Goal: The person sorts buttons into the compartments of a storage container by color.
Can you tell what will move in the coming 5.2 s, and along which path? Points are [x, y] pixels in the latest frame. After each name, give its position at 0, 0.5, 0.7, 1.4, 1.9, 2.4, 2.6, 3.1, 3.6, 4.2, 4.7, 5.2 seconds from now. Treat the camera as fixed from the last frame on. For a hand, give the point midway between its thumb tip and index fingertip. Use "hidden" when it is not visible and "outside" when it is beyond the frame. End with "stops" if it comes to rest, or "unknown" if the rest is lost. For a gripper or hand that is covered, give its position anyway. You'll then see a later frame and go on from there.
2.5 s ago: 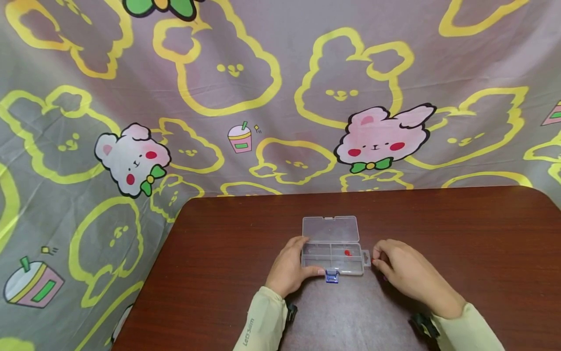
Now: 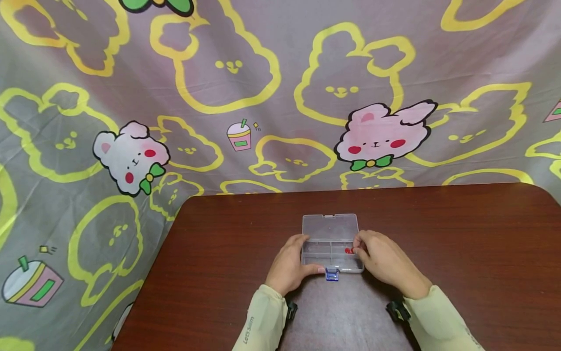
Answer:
right hand: [356, 251] [357, 250] [357, 250] [356, 250] [357, 250] [360, 248] [362, 249] [369, 251] [378, 251] [388, 251] [395, 254] [400, 257]

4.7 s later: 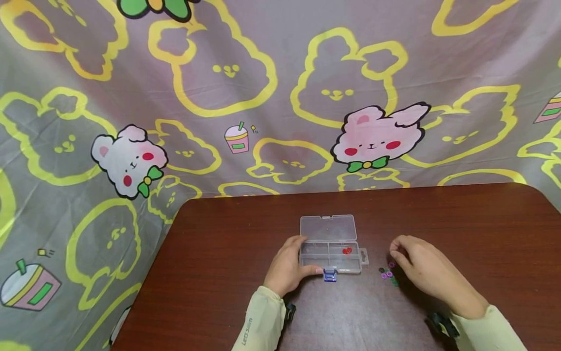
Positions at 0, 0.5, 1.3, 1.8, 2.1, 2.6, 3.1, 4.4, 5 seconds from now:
right hand: [392, 254] [396, 256] [400, 268] stops

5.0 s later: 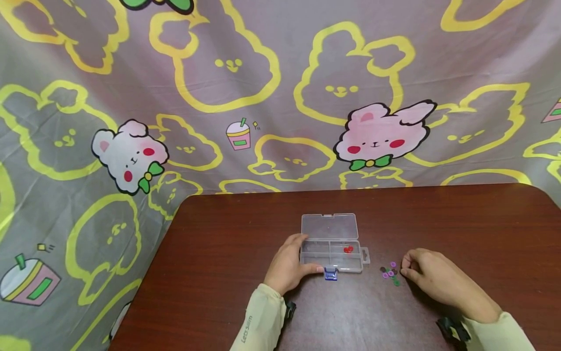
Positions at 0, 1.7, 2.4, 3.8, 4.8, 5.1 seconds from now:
small black button: [399, 270] [390, 263] [382, 262] [362, 259] [354, 261] [354, 261]
right hand: [404, 272] [393, 266] [384, 265] [365, 260] [356, 262] [356, 262]

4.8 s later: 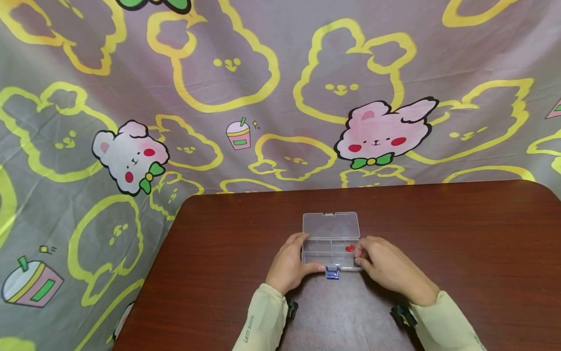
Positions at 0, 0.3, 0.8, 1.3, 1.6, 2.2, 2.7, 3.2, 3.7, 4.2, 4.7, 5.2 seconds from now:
right hand: [358, 261] [357, 261] [358, 261] [359, 260] [360, 260] [365, 258] [380, 255] [390, 255] [394, 260] [396, 266] [397, 270] [398, 271]

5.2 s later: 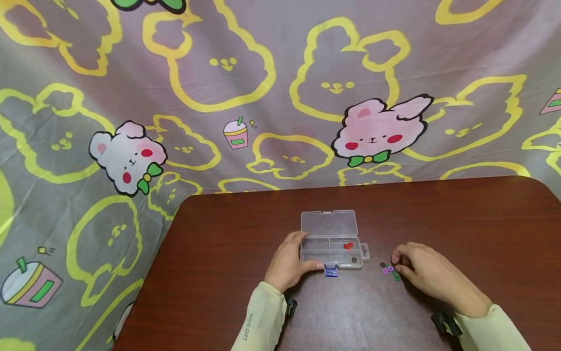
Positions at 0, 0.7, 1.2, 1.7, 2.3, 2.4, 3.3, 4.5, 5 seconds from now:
small black button: [393, 265] [393, 266] [393, 265] [393, 265] [394, 264] [393, 264] [393, 263] [382, 259] [376, 258]
right hand: [395, 268] [394, 268] [395, 269] [397, 268] [397, 268] [397, 268] [397, 265] [386, 261] [380, 261]

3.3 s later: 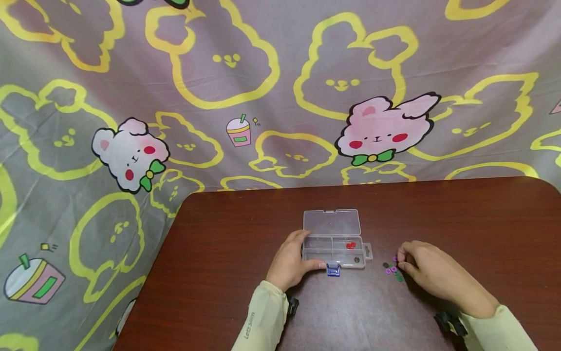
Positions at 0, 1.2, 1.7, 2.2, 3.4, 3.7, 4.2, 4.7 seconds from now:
small black button: [397, 263] [386, 259] [380, 258] [372, 257] [357, 255] [353, 255] [350, 256] [348, 257]
right hand: [400, 265] [390, 262] [384, 262] [376, 259] [361, 258] [358, 257] [354, 257] [353, 257]

